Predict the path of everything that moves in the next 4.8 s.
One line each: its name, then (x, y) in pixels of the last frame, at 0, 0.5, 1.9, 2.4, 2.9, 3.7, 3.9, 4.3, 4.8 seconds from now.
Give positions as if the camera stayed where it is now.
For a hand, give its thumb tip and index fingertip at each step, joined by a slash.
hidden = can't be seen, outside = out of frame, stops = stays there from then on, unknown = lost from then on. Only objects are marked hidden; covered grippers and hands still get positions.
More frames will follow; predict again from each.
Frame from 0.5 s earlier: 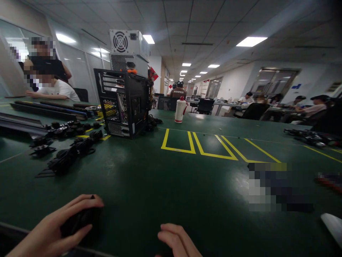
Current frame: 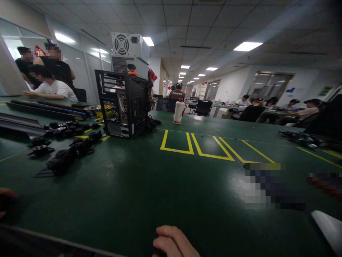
black computer mouse: (107, 207) (133, 198) (183, 164) stops

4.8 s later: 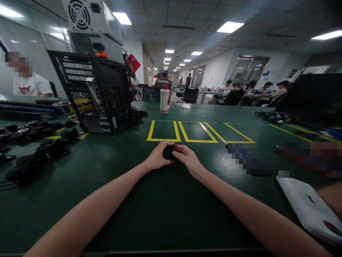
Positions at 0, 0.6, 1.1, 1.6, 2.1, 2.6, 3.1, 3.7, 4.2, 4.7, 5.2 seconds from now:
right hand: (175, 153)/(174, 146) (175, 152)/(174, 147) (175, 154)/(175, 149) (175, 154)/(174, 148) (175, 156)/(175, 148) (174, 156)/(173, 148) (175, 154)/(174, 146) (175, 154)/(174, 145) (175, 154)/(174, 148) (175, 156)/(173, 149) (176, 159)/(169, 157)

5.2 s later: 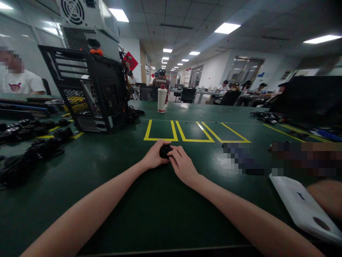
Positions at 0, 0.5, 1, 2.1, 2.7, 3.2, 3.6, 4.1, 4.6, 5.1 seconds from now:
right hand: (172, 158)/(166, 156) (172, 161)/(165, 152) (173, 154)/(170, 148) (172, 151)/(171, 147) (172, 151)/(170, 146) (170, 156)/(171, 147) (171, 154)/(170, 146) stops

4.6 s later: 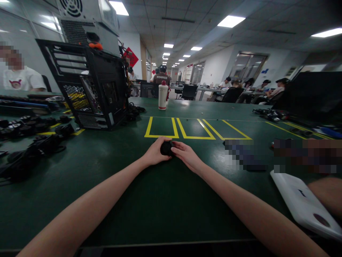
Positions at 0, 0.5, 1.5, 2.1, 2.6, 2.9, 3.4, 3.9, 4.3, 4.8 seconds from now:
black computer mouse: (167, 148) (167, 149) (167, 148) (167, 148) (167, 148) (167, 149) (166, 149) (161, 151) stops
right hand: (172, 149)/(171, 143) (172, 149)/(171, 143) (172, 150)/(173, 144) (172, 150)/(173, 144) (172, 151)/(171, 143) (172, 150)/(171, 143) (171, 149)/(171, 143) (167, 153)/(167, 148) stops

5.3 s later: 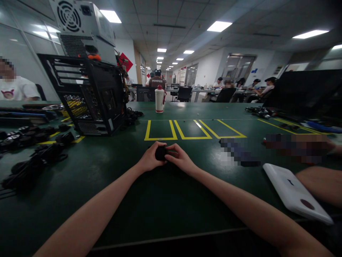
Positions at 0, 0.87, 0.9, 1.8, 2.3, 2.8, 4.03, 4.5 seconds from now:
black computer mouse: (161, 153) (161, 153) (161, 153) (161, 153) (161, 153) (161, 153) (163, 151) (152, 186)
left hand: (166, 162)/(167, 145) (166, 162)/(166, 146) (166, 163)/(166, 146) (166, 162)/(166, 146) (166, 163)/(166, 145) (165, 162)/(166, 145) (166, 157)/(167, 142) (155, 195)/(161, 171)
right hand: (167, 157)/(167, 150) (166, 158)/(167, 149) (166, 159)/(167, 150) (166, 158)/(167, 149) (167, 158)/(167, 149) (168, 159)/(166, 148) (172, 156)/(169, 149) (189, 194)/(182, 177)

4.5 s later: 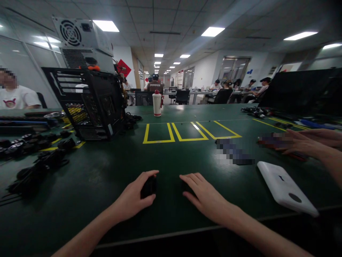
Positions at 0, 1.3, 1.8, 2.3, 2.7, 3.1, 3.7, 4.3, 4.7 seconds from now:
black computer mouse: (149, 187) (124, 229) (77, 199) (96, 178) (145, 152) (158, 146) stops
left hand: (153, 195)/(158, 172) (125, 237)/(131, 216) (88, 202)/(90, 186) (104, 184)/(105, 172) (150, 158)/(149, 149) (163, 152)/(161, 139) (164, 155)/(163, 140) stops

